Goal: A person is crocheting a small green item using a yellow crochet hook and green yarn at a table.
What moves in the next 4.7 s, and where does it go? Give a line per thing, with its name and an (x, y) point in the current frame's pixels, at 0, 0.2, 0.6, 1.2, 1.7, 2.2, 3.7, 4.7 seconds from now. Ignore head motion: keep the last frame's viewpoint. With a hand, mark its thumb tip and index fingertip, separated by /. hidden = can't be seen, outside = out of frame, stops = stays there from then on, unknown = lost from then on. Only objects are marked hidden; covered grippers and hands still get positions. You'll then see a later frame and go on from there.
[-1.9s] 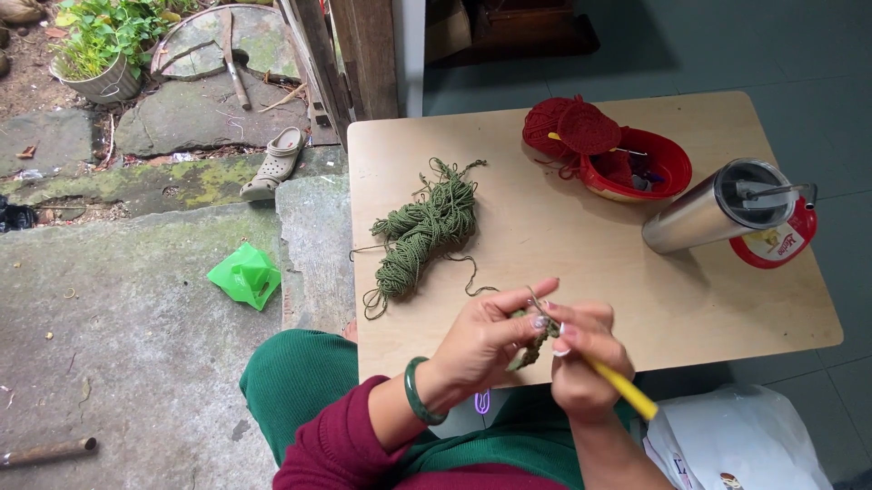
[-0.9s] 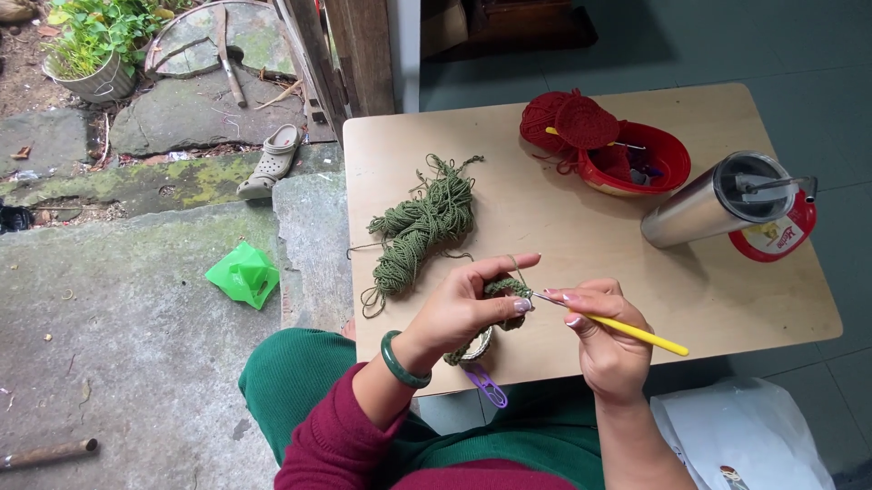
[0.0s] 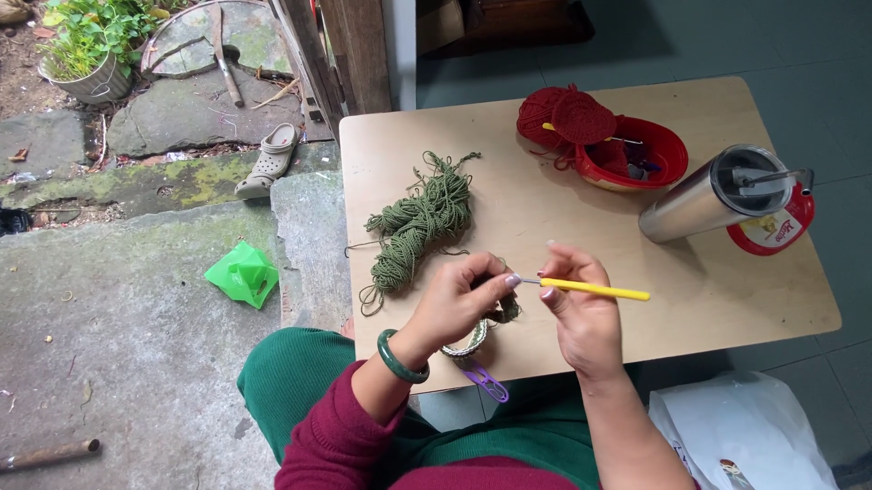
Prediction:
yellow crochet hook: (579, 286) (534, 227) (417, 161) (601, 283) (591, 323) (575, 335) (567, 362) (601, 343)
green and white crochet piece: (482, 321) (463, 313) (406, 279) (477, 298) (519, 301) (499, 330) (498, 325) (527, 324)
purple thread snips: (485, 380) (485, 380) (535, 333) (592, 281) stops
left hand: (521, 282)/(520, 283) (473, 242)/(475, 246) (364, 210)/(369, 218) (526, 296)/(532, 274) (521, 315)/(512, 242) (531, 312)/(530, 249) (531, 319)/(529, 266) (534, 321)/(540, 313)
right hand: (542, 290)/(551, 266) (504, 317)/(528, 302) (548, 343)/(526, 333) (561, 283)/(560, 274) (557, 318)/(563, 304) (545, 312)/(560, 310) (546, 334)/(566, 340) (569, 337)/(578, 329)

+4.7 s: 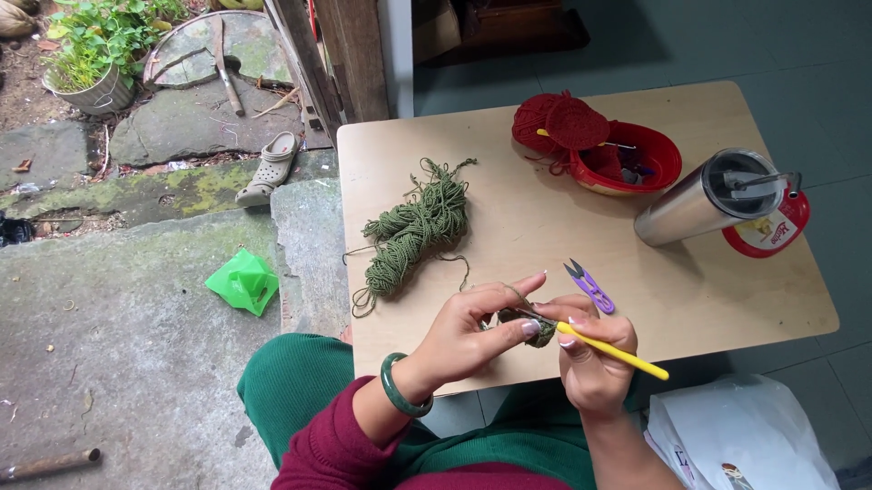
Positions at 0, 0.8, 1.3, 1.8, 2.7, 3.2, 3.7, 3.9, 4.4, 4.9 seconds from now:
yellow crochet hook: (597, 344) (610, 342) (606, 329) (610, 329) (585, 326) (602, 324) (612, 342) (602, 350) (558, 352) (605, 319)
green and white crochet piece: (523, 327) (497, 346) (495, 343) (489, 340) (509, 327) (515, 348) (516, 352) (516, 354) (507, 347) (514, 335)
left hand: (530, 324)/(536, 315) (515, 313)/(530, 292) (514, 320)/(540, 276) (528, 340)/(542, 272) (541, 323)/(535, 263) (520, 316)/(535, 283) (508, 315)/(512, 319) (507, 313)/(512, 314) (526, 311)/(526, 273) (515, 304)/(525, 293)
right hand: (565, 339)/(574, 331) (579, 337)/(584, 332) (583, 330)/(583, 321) (583, 329)/(583, 321) (565, 325)/(567, 314) (584, 325)/(581, 316) (572, 334)/(577, 328) (564, 334)/(561, 329) (540, 321)/(544, 327) (590, 317)/(583, 312)

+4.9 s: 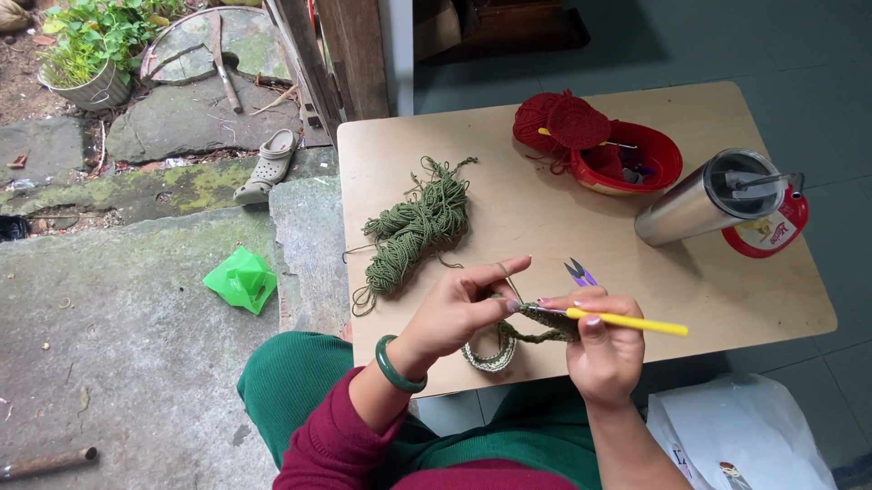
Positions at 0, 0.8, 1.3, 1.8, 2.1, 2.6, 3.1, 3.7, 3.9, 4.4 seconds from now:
yellow crochet hook: (606, 318) (591, 382) (615, 335) (599, 308) (596, 333) (613, 341) (584, 369) (603, 353) (613, 323) (583, 362)
green and white crochet piece: (515, 333) (523, 353) (505, 348) (509, 342) (517, 340) (513, 350) (524, 349) stops
left hand: (516, 303)/(526, 292) (547, 340)/(565, 292) (518, 326)/(542, 284) (523, 326)/(537, 288) (537, 326)/(539, 302) (514, 322)/(530, 304) (528, 316)/(527, 268) (508, 324)/(519, 320) (503, 321)/(519, 307) (539, 333)/(540, 319)
right hand: (591, 317)/(584, 311) (567, 363)/(579, 356) (594, 338)/(590, 327) (589, 309)/(581, 304) (575, 332)/(574, 319) (589, 341)/(585, 328) (556, 342)/(562, 340) (575, 344)/(575, 335) (595, 321)/(587, 313) (559, 348)/(564, 338)

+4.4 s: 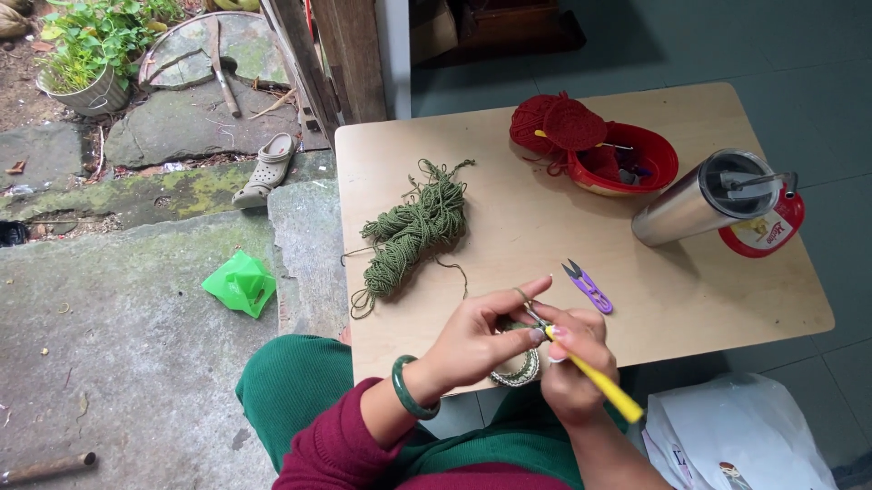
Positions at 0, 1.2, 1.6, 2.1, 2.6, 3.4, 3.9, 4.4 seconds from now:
yellow crochet hook: (582, 362) (623, 333) (616, 318) (597, 330) (618, 327) (584, 371) (629, 358) (612, 331)
green and white crochet piece: (519, 351) (525, 350) (522, 347) (528, 336) (528, 340) (531, 340) (537, 340) (539, 342)
left hand: (537, 334)/(539, 319) (535, 341)/(548, 301) (524, 345)/(555, 298) (537, 322)/(537, 279) (520, 327)/(537, 292) (534, 322)/(535, 279) (527, 331)/(545, 278) (535, 333)/(545, 285)
right hand: (557, 348)/(562, 338) (596, 335)/(589, 325) (599, 321)/(588, 318) (577, 328)/(572, 315) (606, 327)/(595, 319) (557, 341)/(563, 339) (601, 356)/(598, 345) (598, 332)/(590, 324)

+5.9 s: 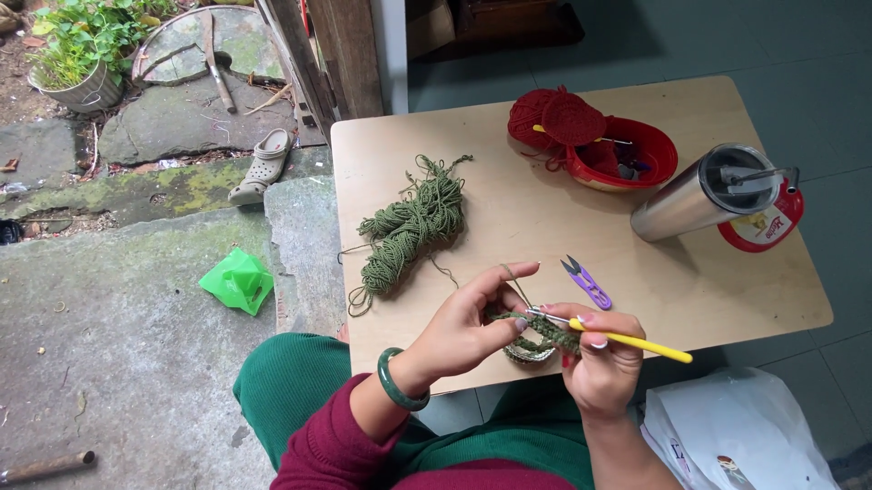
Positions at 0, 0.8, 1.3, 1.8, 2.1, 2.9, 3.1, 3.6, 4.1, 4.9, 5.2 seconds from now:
yellow crochet hook: (610, 336) (618, 365) (580, 388) (606, 380) (631, 327) (597, 378) (576, 386) (613, 383) (583, 413) (618, 364) (618, 352)
green and white crochet piece: (535, 336) (543, 342) (537, 335) (544, 345) (549, 341) (538, 345) (536, 342) (540, 347) (537, 341) (535, 351) (525, 354)
left hand: (523, 322)/(535, 268) (519, 331)/(536, 279) (528, 320)/(528, 276) (535, 335)/(543, 266) (529, 324)/(531, 256) (543, 337)/(545, 271) (549, 339)/(559, 299) (544, 343)/(544, 272) (546, 363)/(543, 261) (533, 343)/(528, 258) (517, 346)/(532, 264)
right hand: (592, 336)/(588, 325) (585, 357)/(584, 349) (554, 352)/(560, 349) (577, 363)/(584, 352) (612, 325)/(603, 319) (573, 371)/(579, 352) (556, 355)/(562, 353) (584, 372)/(588, 363) (554, 391)/(562, 384) (591, 357)/(590, 356) (594, 349)/(588, 348)

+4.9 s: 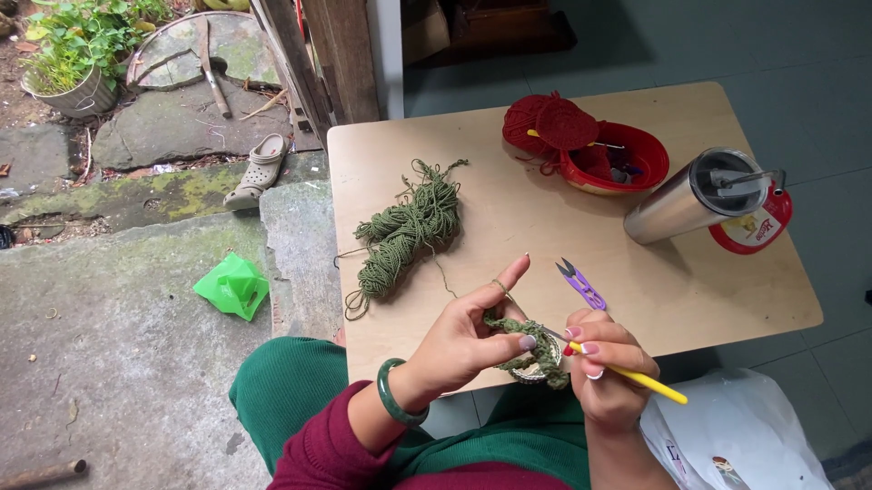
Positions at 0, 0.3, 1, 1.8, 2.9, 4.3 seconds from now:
yellow crochet hook: (613, 365) (612, 353) (611, 338) (597, 313) (612, 367) (587, 331)
left hand: (529, 344)/(524, 261) (513, 347)/(528, 266) (506, 341)/(536, 266) (503, 342)/(547, 276) (509, 331)/(547, 284) (539, 327)/(518, 259)
right hand: (586, 358)/(585, 357) (589, 350)/(584, 349) (590, 339)/(584, 333) (590, 312)/(577, 315) (584, 344)/(580, 352) (569, 328)/(559, 316)

